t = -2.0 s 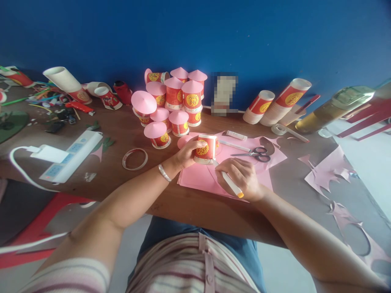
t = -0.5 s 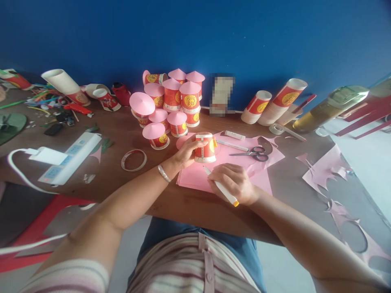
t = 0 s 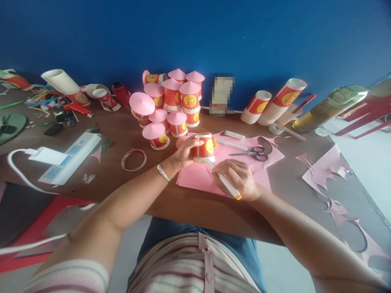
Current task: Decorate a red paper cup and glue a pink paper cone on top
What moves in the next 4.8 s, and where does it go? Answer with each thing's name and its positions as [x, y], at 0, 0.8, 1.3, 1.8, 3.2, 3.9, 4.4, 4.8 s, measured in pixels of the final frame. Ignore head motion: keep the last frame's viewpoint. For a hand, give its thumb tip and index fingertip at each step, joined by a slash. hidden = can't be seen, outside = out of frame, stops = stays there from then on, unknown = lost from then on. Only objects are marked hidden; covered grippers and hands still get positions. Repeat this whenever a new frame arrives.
right hand: [215, 171]/[213, 175] [211, 177]/[208, 180] [215, 170]/[212, 173] [214, 170]/[212, 174] [217, 170]/[214, 174] [215, 173]/[212, 178] [216, 172]/[212, 177] [215, 171]/[212, 174]

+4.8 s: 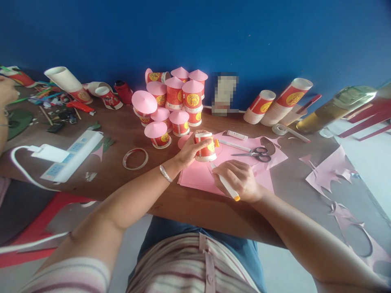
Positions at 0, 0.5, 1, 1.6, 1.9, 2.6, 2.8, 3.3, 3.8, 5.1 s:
white marker with orange end: [226, 185] [229, 192] [235, 236] [222, 189] [224, 186] [227, 184] [227, 184] [226, 183] [227, 180] [229, 180]
right hand: [218, 171]/[214, 175] [220, 178]/[211, 177] [207, 228]/[222, 238] [213, 175]/[210, 176] [214, 174]/[213, 176] [216, 173]/[213, 175] [215, 174]/[212, 175] [214, 172]/[212, 174] [216, 171]/[214, 174] [218, 168]/[215, 170]

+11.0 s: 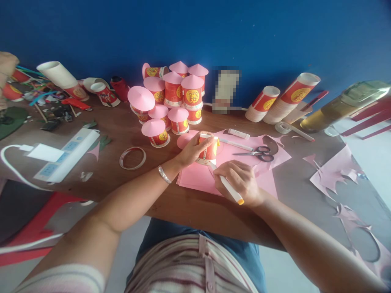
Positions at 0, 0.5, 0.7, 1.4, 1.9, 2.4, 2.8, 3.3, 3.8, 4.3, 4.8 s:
white marker with orange end: [229, 187] [227, 186] [226, 187] [228, 185] [228, 191] [226, 190] [221, 193] [228, 187] [226, 184] [226, 183] [229, 182]
left hand: [214, 136]/[215, 140] [212, 134]/[215, 139] [212, 135]/[215, 139] [212, 134]/[215, 139] [211, 134]/[214, 141] [207, 130]/[212, 132] [207, 131]/[214, 134] [215, 140]/[213, 139] stops
right hand: [219, 173]/[216, 178] [217, 173]/[214, 178] [216, 173]/[214, 178] [220, 171]/[217, 177] [217, 176]/[213, 182] [213, 179]/[211, 184] [209, 184]/[206, 188] [216, 174]/[213, 178] [214, 172]/[212, 176] [214, 172]/[212, 175] [219, 170]/[216, 176]

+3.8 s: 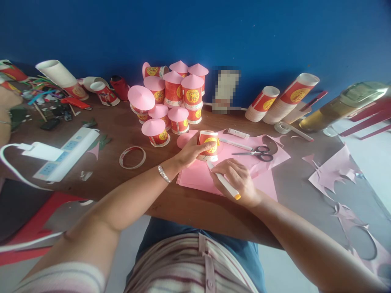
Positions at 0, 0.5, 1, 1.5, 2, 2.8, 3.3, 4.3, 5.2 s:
right hand: [214, 172]/[212, 175] [213, 171]/[212, 175] [219, 170]/[216, 175] [220, 168]/[217, 174] [221, 167]/[217, 173] [221, 165]/[219, 171] [221, 166]/[218, 172] [212, 180]/[208, 182] [216, 174]/[213, 176]

